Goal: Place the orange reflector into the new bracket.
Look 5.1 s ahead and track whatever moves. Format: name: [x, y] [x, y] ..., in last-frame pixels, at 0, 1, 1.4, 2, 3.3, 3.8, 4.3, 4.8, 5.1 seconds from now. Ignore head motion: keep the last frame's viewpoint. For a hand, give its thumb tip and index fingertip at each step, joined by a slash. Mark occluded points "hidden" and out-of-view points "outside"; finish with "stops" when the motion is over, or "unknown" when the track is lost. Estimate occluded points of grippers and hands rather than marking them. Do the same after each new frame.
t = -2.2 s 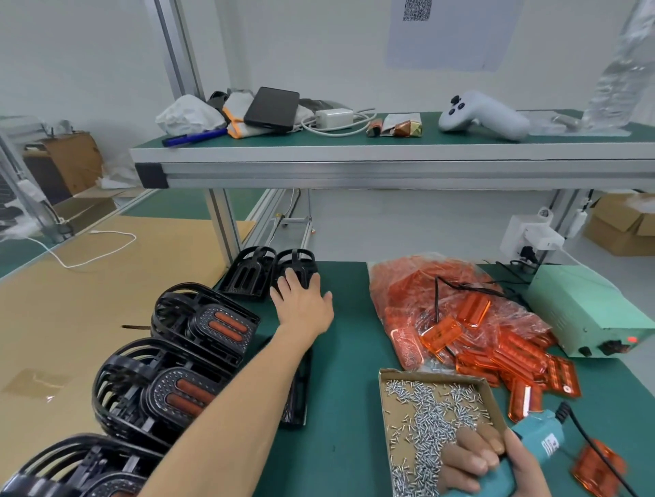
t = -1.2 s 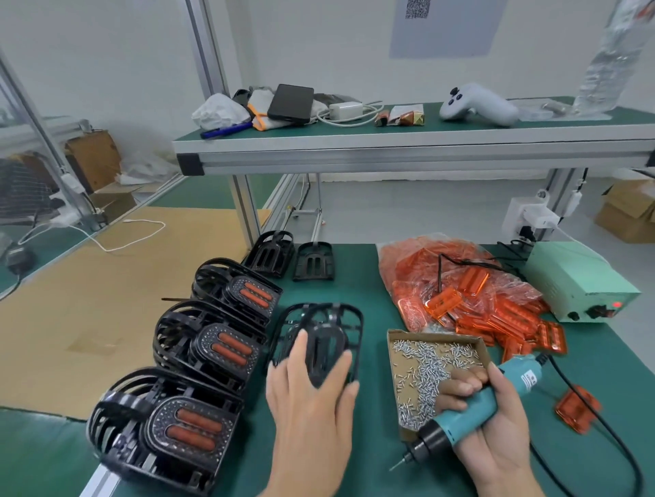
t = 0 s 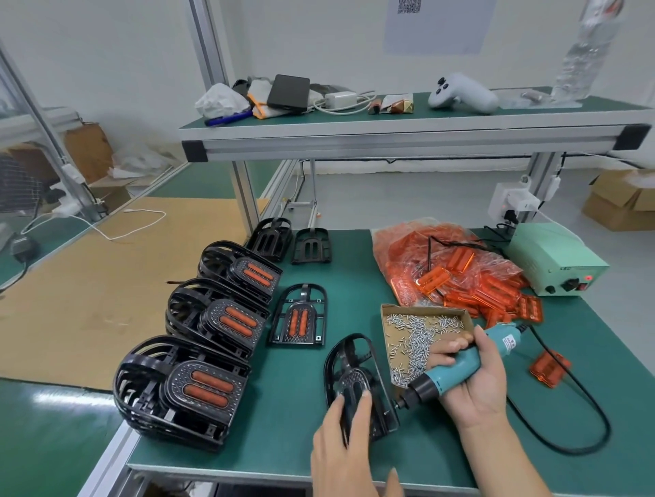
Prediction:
black plastic bracket: [358, 387] [343, 397] stops
orange reflector: hidden hidden hidden hidden [343, 413] [341, 414] [341, 413] [326, 400] [337, 408]
left hand: outside/[382, 403] [338, 428]/[370, 472] [366, 349]/[368, 375] [430, 302]/[444, 291] [343, 438]/[341, 435] [350, 441]/[335, 440] [349, 437]/[347, 398] [351, 411]/[323, 399] [360, 431]/[331, 407]

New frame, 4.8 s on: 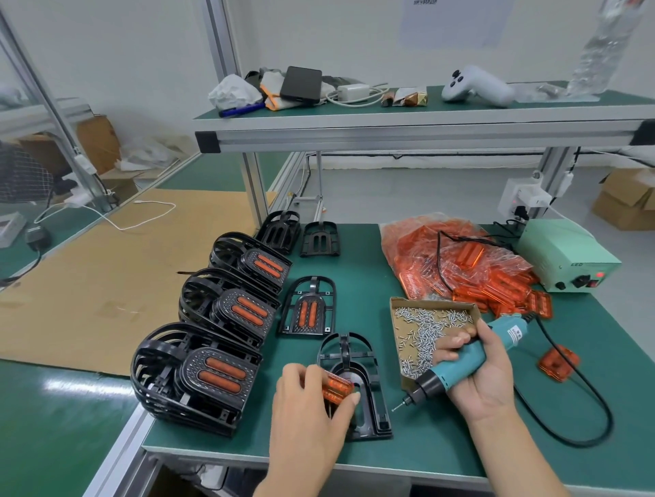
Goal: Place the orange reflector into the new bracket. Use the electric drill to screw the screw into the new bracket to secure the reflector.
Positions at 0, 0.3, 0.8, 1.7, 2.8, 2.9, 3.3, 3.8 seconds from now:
orange reflector: [337, 388] [347, 397] [349, 396] [352, 403] [351, 402] [355, 402] hidden hidden
left hand: [361, 399]/[333, 387] [370, 419]/[341, 396] [348, 435]/[342, 423] [364, 426]/[362, 417] [373, 421]/[368, 404] [370, 394]/[368, 387] [407, 354]/[406, 344] [406, 352]/[407, 341]

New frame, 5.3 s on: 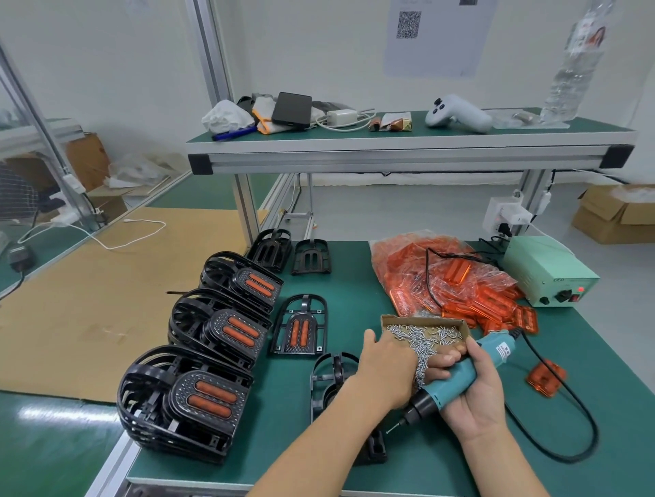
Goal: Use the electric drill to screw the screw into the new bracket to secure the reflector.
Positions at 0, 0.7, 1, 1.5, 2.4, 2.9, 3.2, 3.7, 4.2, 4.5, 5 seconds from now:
teal electric screwdriver: [457, 378] [457, 377] [458, 378] [459, 377] [439, 356] [420, 331] [378, 334] [363, 329] [352, 326] [353, 326] [347, 333]
left hand: [402, 370]/[401, 371] [407, 373]/[405, 375] [408, 372]/[405, 379] [414, 361]/[410, 367] [337, 390]/[349, 404] [340, 408]/[344, 404] [348, 412]/[345, 404] [348, 407]/[344, 401] [345, 396]/[341, 392] [345, 402]/[342, 396] [351, 440]/[339, 418]
right hand: [463, 338]/[460, 352] [464, 338]/[461, 351] [463, 338]/[460, 351] [466, 338]/[463, 351] [448, 315]/[444, 331] [399, 299]/[403, 314] [346, 314]/[353, 325] [331, 311]/[337, 326] [320, 310]/[325, 329] [320, 313]/[326, 331] [312, 319]/[321, 341]

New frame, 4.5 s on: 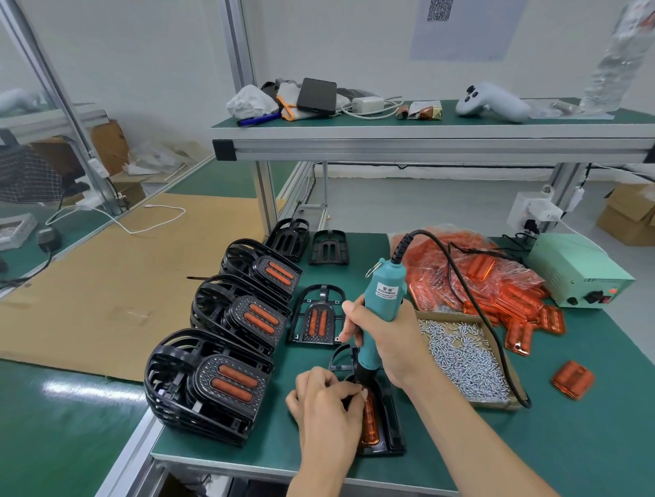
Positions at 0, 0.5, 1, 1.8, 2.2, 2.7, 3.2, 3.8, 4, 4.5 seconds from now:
teal electric screwdriver: [379, 318] [373, 325] [405, 311] [493, 373] [492, 372] [494, 369] [485, 357] [478, 357] [475, 355] [422, 348]
left hand: [364, 393]/[361, 387] [369, 431]/[358, 408] [364, 419]/[359, 404] [430, 359]/[428, 356] [426, 366]/[424, 364] [411, 378]/[415, 372] [375, 413]/[376, 408] [371, 406]/[377, 408] [367, 405]/[376, 408] [378, 432]/[374, 420]
right hand: [345, 303]/[351, 322] [337, 309]/[346, 331] [370, 298]/[373, 307] [499, 330]/[497, 347] [497, 332]/[497, 348] [501, 331]/[498, 345] [494, 316]/[489, 332] [482, 316]/[479, 332] [475, 315]/[472, 331] [387, 325]/[397, 332]

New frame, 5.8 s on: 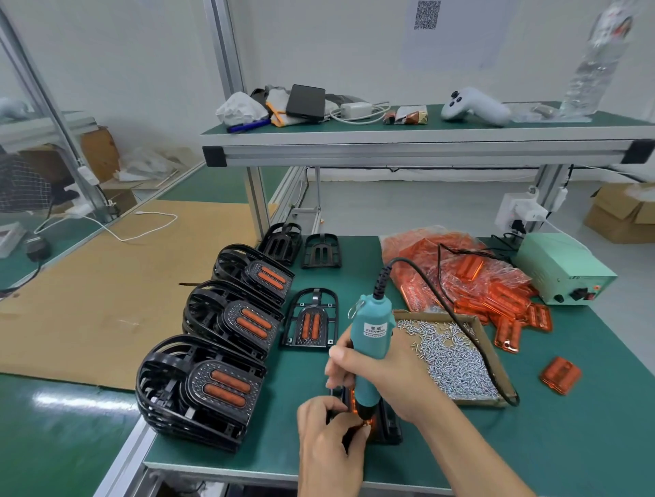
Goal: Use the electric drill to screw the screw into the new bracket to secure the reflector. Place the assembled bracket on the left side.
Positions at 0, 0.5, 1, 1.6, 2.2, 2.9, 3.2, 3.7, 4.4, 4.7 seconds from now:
teal electric screwdriver: [370, 354] [375, 352] [494, 355] [487, 369] [485, 369] [487, 371] [487, 369] [485, 369] [491, 358] [492, 356]
black plastic bracket: [364, 392] [364, 392] [369, 394] [334, 387] [328, 343] [312, 312] stops
orange reflector: [361, 411] [361, 411] [366, 410] [333, 398] [330, 352] [311, 319] stops
left hand: [364, 442]/[360, 431] [366, 439]/[363, 431] [404, 451]/[375, 427] [302, 391]/[316, 402] [317, 366]/[323, 383] [304, 331]/[314, 342] [306, 347]/[310, 349] [361, 282]/[355, 273] [335, 267]/[327, 257] [333, 265]/[323, 256]
right hand: [329, 345]/[335, 360] [336, 347]/[340, 354] [506, 316]/[500, 323] [499, 332]/[492, 340] [499, 333]/[492, 340] [501, 337]/[491, 343] [502, 336]/[491, 342] [496, 337]/[487, 344] [465, 327]/[444, 316] [463, 326]/[442, 315]

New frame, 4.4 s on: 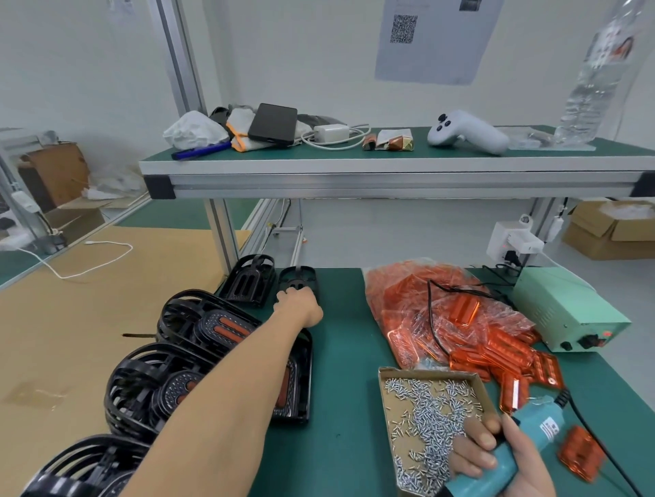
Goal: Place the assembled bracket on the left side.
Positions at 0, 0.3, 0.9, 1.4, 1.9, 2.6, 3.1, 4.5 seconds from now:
teal electric screwdriver: [507, 451] [507, 449] [505, 452] [494, 467] [498, 469] [497, 468] [498, 471] [494, 467]
black plastic bracket: [298, 284] [298, 281] [309, 274] [339, 336] [343, 493] outside outside outside
left hand: [312, 310]/[303, 297] [309, 307]/[299, 294] [316, 290]/[305, 295] [320, 353]/[323, 357] outside outside [460, 365]/[466, 360] outside
right hand: [468, 401]/[443, 391] [466, 399]/[440, 389] [475, 402]/[447, 383] [498, 414]/[492, 428] [499, 413]/[496, 428] [499, 414]/[495, 428] [497, 413]/[494, 430] [493, 411]/[491, 427]

